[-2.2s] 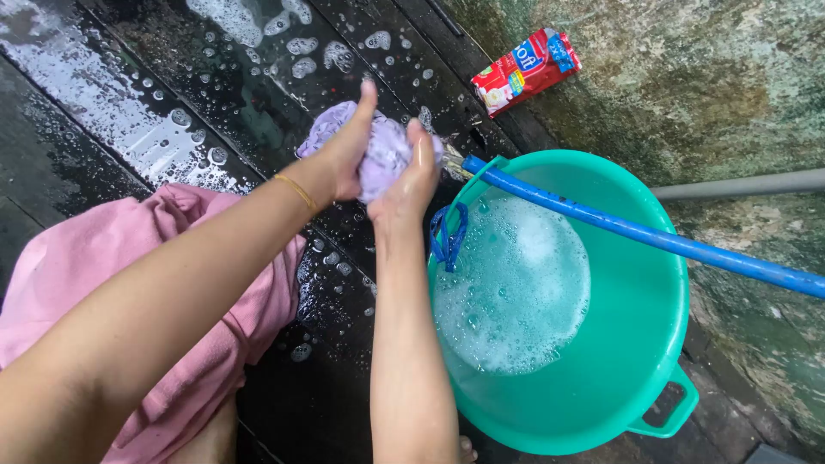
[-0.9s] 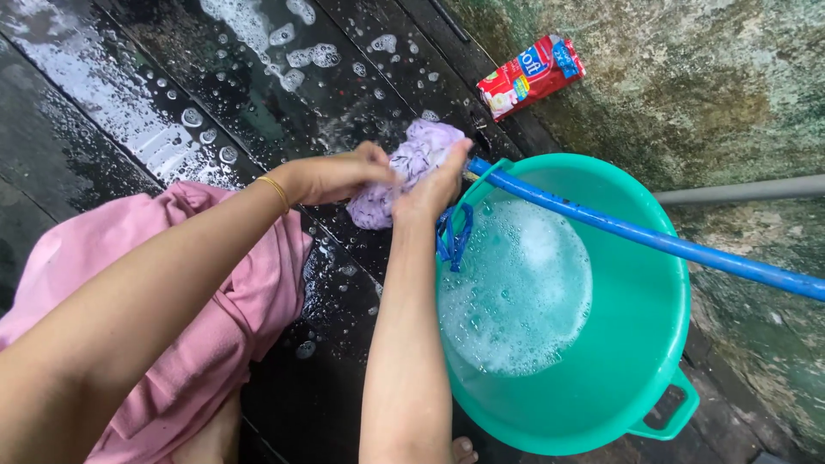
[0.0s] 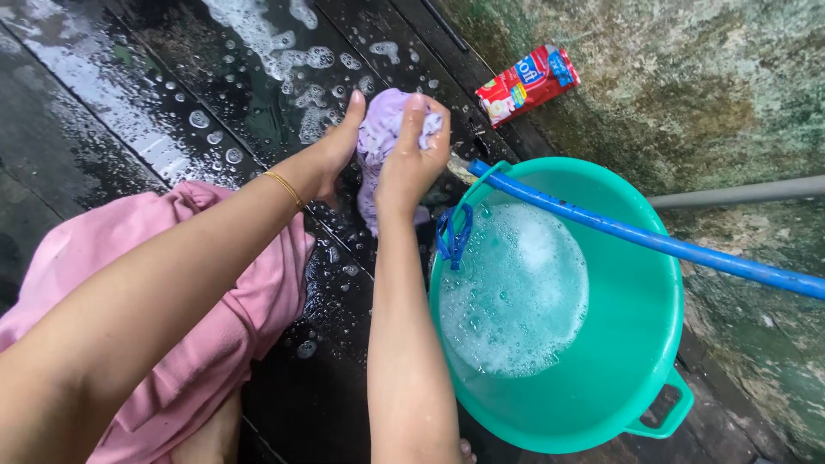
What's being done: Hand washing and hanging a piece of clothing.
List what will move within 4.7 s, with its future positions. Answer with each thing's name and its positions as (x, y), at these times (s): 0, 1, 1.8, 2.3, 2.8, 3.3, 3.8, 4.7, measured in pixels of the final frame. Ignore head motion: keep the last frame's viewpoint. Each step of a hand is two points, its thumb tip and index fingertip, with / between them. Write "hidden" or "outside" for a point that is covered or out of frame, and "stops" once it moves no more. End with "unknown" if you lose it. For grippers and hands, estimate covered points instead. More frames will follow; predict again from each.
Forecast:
lilac patterned garment: (387, 139) (384, 162) (371, 159) (343, 89) (339, 162) (367, 149) (348, 140) (386, 150)
left hand: (364, 93)/(356, 127) (383, 125)/(363, 112) (400, 140)/(407, 116) outside (375, 103)/(372, 67) (341, 94)/(346, 164) (365, 82)/(371, 99) (386, 101)/(371, 80)
right hand: (419, 102)/(413, 100) (434, 141)/(423, 137) (446, 88)/(438, 110) (427, 111)/(440, 101) (356, 136)/(368, 107) (421, 107)/(405, 104) (401, 140)/(391, 179) (386, 136)/(429, 117)

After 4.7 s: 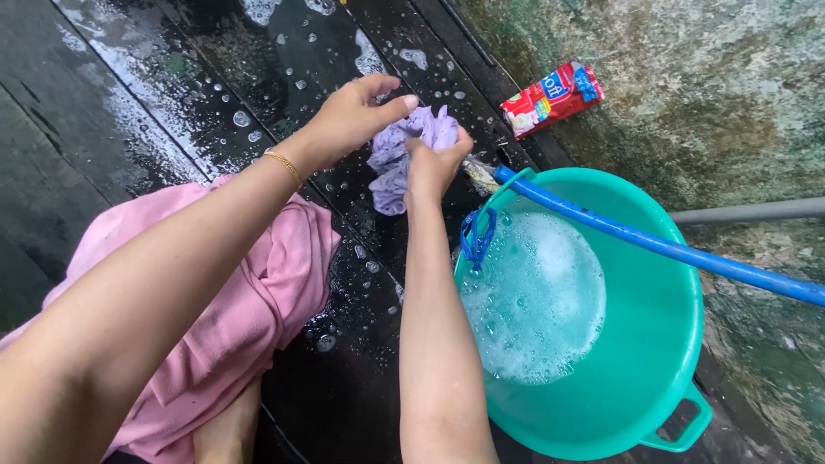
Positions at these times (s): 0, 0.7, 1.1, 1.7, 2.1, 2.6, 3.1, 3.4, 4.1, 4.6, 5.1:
lilac patterned garment: (405, 152) (391, 173) (332, 152) (341, 134) (376, 139) (395, 106) (426, 134) (438, 141) (421, 133) (349, 143) (310, 186)
left hand: (411, 104)/(396, 83) (413, 180)/(423, 163) (358, 136)/(374, 146) (365, 148)/(383, 117) (376, 139)/(405, 126) (415, 108)/(403, 87) (441, 145)/(442, 136) (444, 151)/(450, 132) (421, 180)/(405, 117) (355, 146)/(370, 125) (310, 232)/(302, 160)
right hand: (406, 138)/(449, 122) (416, 93)/(438, 84) (362, 166)/(405, 90) (373, 172)/(394, 130) (365, 183)/(373, 182) (400, 154)/(400, 142) (444, 163)/(439, 157) (446, 168)/(427, 152) (430, 159)/(412, 139) (350, 175)/(403, 118) (351, 165)/(339, 144)

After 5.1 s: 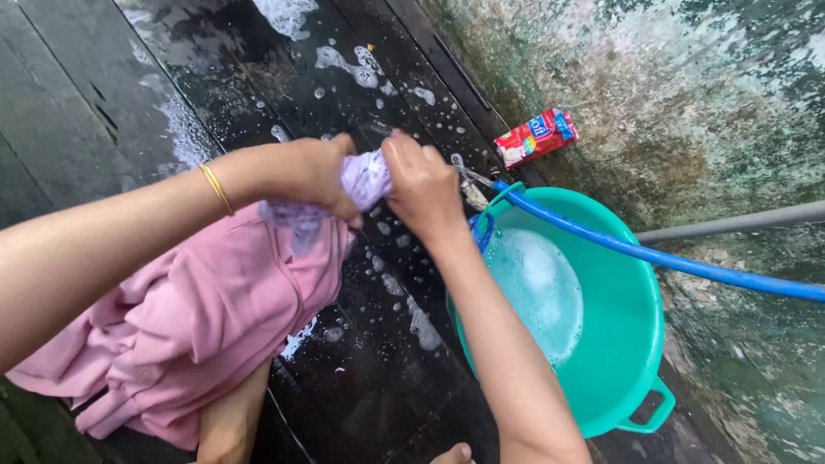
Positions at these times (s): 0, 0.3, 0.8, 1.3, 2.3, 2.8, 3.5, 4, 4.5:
lilac patterned garment: (357, 183) (335, 184) (352, 181) (457, 85) outside hidden hidden hidden hidden
left hand: (353, 222)/(350, 162) (337, 167)/(361, 141) (345, 158)/(344, 146) (478, 117)/(485, 79) outside unknown
right hand: (393, 168)/(387, 150) (337, 209)/(349, 198) (345, 200)/(350, 200) (509, 133)/(471, 74) unknown

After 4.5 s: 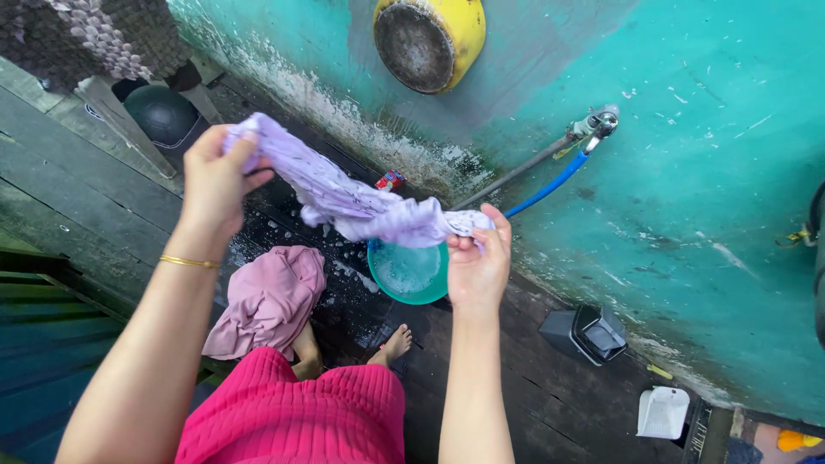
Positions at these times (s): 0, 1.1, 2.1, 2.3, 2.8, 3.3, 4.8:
lilac patterned garment: (355, 200) (405, 228) (367, 208) (359, 170) (338, 207) (322, 226) (359, 234)
left hand: (253, 133)/(255, 133) (373, 268)/(360, 234) (284, 160)/(287, 157) (171, 55)/(173, 47) (300, 133)/(301, 114) (290, 145)/(287, 122) (344, 245)/(355, 198)
right hand: (477, 231)/(488, 208) (450, 161)/(466, 168) (522, 207)/(519, 181) (571, 211)/(564, 192) (434, 220)/(427, 199) (386, 246)/(386, 239) (349, 248)/(377, 173)

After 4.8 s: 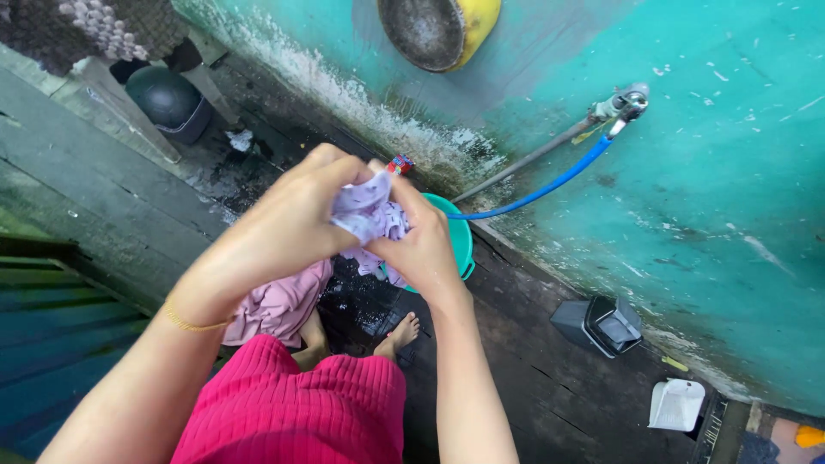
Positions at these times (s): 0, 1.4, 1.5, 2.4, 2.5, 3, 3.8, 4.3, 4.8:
lilac patterned garment: (369, 222) (403, 212) (404, 212) (342, 199) (354, 197) (424, 215) (370, 291) (343, 222) (361, 160)
left hand: (353, 233)/(366, 184) (390, 245)/(368, 176) (388, 253)/(368, 179) (368, 206)/(361, 161) (380, 224)/(389, 170) (400, 273)/(423, 159) (375, 257)/(424, 261) (374, 251)/(396, 182) (382, 168)/(431, 137)
right hand: (358, 237)/(390, 159) (402, 184)/(424, 170) (416, 185)/(433, 170) (425, 204)/(471, 148) (370, 239)/(409, 145) (468, 217)/(470, 141) (412, 200)/(436, 173) (395, 199)/(380, 158) (372, 202)/(375, 195)

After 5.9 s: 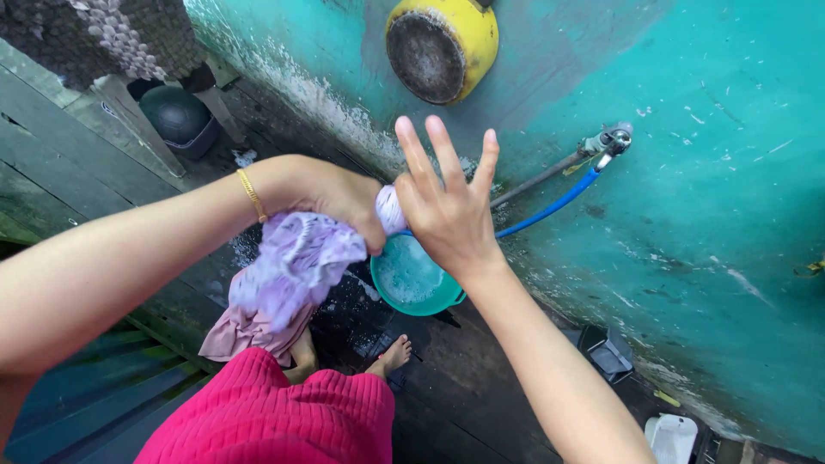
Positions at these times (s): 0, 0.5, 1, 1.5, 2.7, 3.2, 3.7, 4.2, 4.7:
lilac patterned garment: (329, 242) (374, 162) (379, 185) (399, 121) (361, 114) (395, 162) (282, 102) (295, 164) (277, 182)
left hand: (374, 260)/(375, 252) (388, 163)/(420, 150) (389, 182)/(387, 174) (420, 142)/(398, 116) (372, 126)/(344, 96) (387, 178)/(368, 139) (314, 147)/(274, 124) (295, 166)/(249, 147) (249, 129)/(238, 141)
right hand: (405, 179)/(406, 171) (380, 213)/(388, 198) (372, 235)/(381, 214) (357, 185)/(423, 146) (393, 122)/(338, 104) (347, 123)/(333, 130) (299, 107)/(271, 123) (311, 132)/(295, 143) (293, 183)/(288, 140)

